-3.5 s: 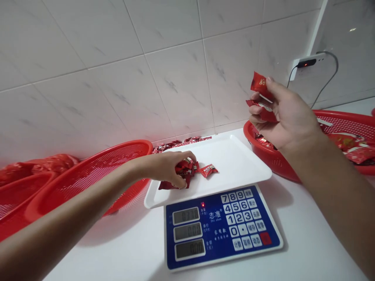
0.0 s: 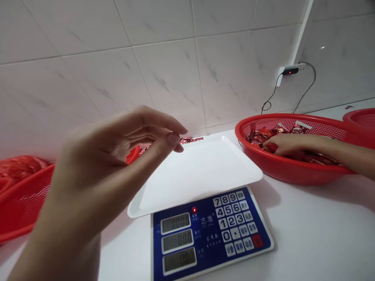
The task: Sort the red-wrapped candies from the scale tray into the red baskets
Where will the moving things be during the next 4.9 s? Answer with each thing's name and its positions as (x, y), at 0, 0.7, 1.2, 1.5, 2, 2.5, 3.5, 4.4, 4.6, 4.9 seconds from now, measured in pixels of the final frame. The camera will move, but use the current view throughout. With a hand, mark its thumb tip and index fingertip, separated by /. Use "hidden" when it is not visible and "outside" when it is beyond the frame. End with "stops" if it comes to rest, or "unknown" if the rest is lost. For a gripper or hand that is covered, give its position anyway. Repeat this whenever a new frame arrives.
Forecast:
slim red candy with white label: hidden (185, 133) (189, 161) (192, 166) (192, 166) (192, 166) hidden hidden hidden hidden
maroon square candy packet: hidden (202, 119) (209, 129) (197, 134) (192, 142) (181, 158) (185, 171) stops
tiny orange candy: hidden hidden (201, 133) hidden hidden hidden (174, 163) stops
large red snack packet with cartoon: hidden (213, 141) (225, 141) (221, 146) (218, 152) (223, 136) (221, 136) (187, 131) (200, 144) (203, 140)
orange-red candy with gold lettering: hidden hidden hidden hidden hidden hidden hidden (213, 140) (221, 129) (224, 125)
left hand: (175, 137)/(183, 136) (197, 147)/(191, 142) (184, 155)/(181, 160) (195, 144)/(190, 138) (198, 149)/(193, 147) (183, 159)/(178, 163) (181, 148)/(186, 145) (170, 141)/(163, 143) (176, 150)/(186, 153) (198, 157)/(194, 137)
right hand: (273, 152)/(268, 154) (194, 125)/(195, 120) (205, 134)/(204, 127) (194, 141)/(190, 130) (191, 147)/(187, 139) (207, 131)/(205, 118) (204, 130)/(201, 115) (207, 109)/(199, 139) (196, 136)/(200, 127) (198, 138)/(204, 120)

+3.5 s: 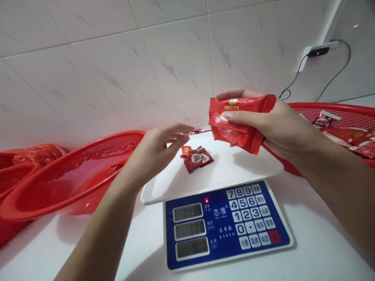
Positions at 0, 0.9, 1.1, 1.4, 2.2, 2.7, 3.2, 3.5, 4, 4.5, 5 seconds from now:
large red snack packet with cartoon: (240, 121) (203, 114) (214, 131) (218, 127) (206, 147) (206, 147) (206, 147) (207, 147) (199, 125) (202, 141) (201, 142)
orange-red candy with gold lettering: hidden (234, 124) (241, 113) (245, 109) (239, 117) (235, 101) (233, 106) (230, 111) (238, 104) (211, 126) (212, 161)
red candy with round white logo: hidden (245, 138) (244, 142) (244, 141) (245, 130) (249, 129) (248, 132) (245, 135) (251, 129) hidden hidden
left hand: (194, 136)/(198, 133) (182, 126)/(176, 127) (188, 137)/(199, 141) (213, 144)/(207, 123) (196, 143)/(192, 142) (192, 120)/(187, 125) (197, 125)/(192, 131) (206, 143)/(201, 135) (180, 131)/(188, 127) (194, 134)/(201, 133) (191, 132)/(196, 135)
right hand: (221, 114)/(217, 98) (227, 88)/(213, 126) (211, 122)/(213, 113) (213, 124)/(219, 105) (229, 111)/(227, 112) (223, 97)/(219, 101) (215, 99)/(220, 111) (211, 106)/(218, 119) (226, 104)/(218, 106) (212, 127)/(214, 124) (208, 143)/(213, 141)

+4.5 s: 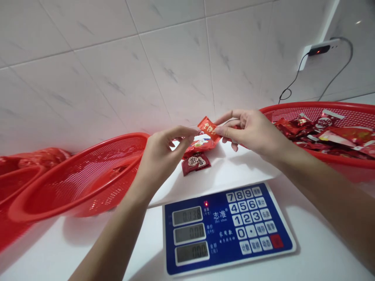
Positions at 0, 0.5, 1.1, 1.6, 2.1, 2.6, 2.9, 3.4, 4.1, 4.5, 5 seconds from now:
orange-red candy with gold lettering: (209, 129) (211, 164) stops
red candy with round white logo: hidden hidden (243, 137) (236, 135) (219, 145) (209, 143) (210, 142) (206, 137) (206, 140) (202, 143) (218, 156)
left hand: (193, 137)/(200, 136) (190, 135)/(195, 137) (193, 136)/(197, 138) (196, 136)/(200, 137) (223, 150)/(213, 141) (213, 147)/(201, 137) (208, 147)/(195, 137) (199, 143)/(198, 141) (201, 146)/(193, 139) (192, 146)/(185, 140) (191, 136)/(188, 136)
right hand: (211, 129)/(212, 127) (208, 146)/(212, 143) (232, 127)/(224, 118) (229, 130)/(219, 119) (205, 138)/(201, 142) (214, 153)/(186, 134) (203, 146)/(204, 138) (209, 137)/(213, 131) (216, 138)/(217, 132) (221, 135)/(217, 130) (224, 126)/(223, 121)

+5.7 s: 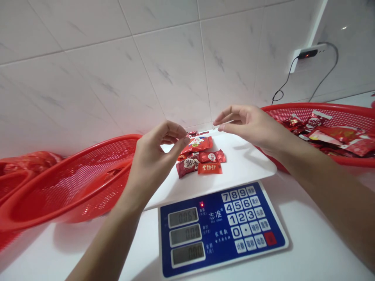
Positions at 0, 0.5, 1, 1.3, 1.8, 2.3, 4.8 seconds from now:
large red snack packet with cartoon: (198, 144) (198, 144) (210, 147) (209, 150) (206, 158) (191, 138) hidden
red candy with round white logo: (213, 157) (213, 157) (220, 155) (221, 154) (222, 153) (218, 154) hidden
left hand: (189, 138)/(186, 140) (220, 168)/(205, 130) (213, 158)/(217, 145) (211, 156)/(218, 149) (213, 166)/(213, 150) (197, 146)/(193, 140) unknown
right hand: (217, 128)/(216, 124) (227, 113)/(227, 110) (236, 103)/(236, 100) (232, 109)/(232, 107) (237, 112)/(238, 112) (214, 169)/(211, 155) unknown

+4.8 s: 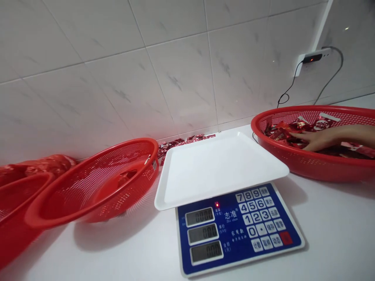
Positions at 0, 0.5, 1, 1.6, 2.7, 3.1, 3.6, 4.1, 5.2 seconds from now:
red rectangular candy packet: hidden hidden hidden (205, 142) (216, 160) stops
small maroon candy with white lettering: hidden hidden hidden (216, 161) (223, 142) (206, 153) (209, 151) (213, 149) (213, 149)
dark red patterned packet: hidden hidden hidden (220, 126) (238, 108) (234, 115) (220, 126) (200, 135) hidden
red and yellow snack packet: hidden hidden (299, 138) (233, 150) (245, 142) (245, 142) (239, 149) (240, 141) (219, 134)

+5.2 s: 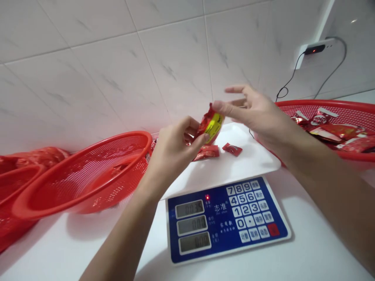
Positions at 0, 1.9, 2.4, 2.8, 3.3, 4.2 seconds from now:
red rectangular candy packet: (207, 152) (207, 152) (210, 150) hidden hidden (197, 166)
dark red patterned packet: hidden (190, 151) (201, 146) (206, 143) (186, 129) (203, 134)
red and yellow snack packet: (210, 126) (231, 138) (231, 138) (230, 134) (222, 116) (220, 134)
small bright red candy: (232, 149) (232, 149) (232, 144) (231, 139) (231, 133) hidden
left hand: (209, 136)/(208, 134) (203, 125)/(197, 121) (216, 155)/(214, 141) (208, 144)/(212, 144) (189, 121)/(189, 117) (213, 144)/(211, 125)
right hand: (211, 101)/(223, 94) (233, 98)/(235, 88) (224, 158)/(219, 142) (230, 141)/(219, 139) (216, 125)/(205, 114) (209, 131)/(210, 137)

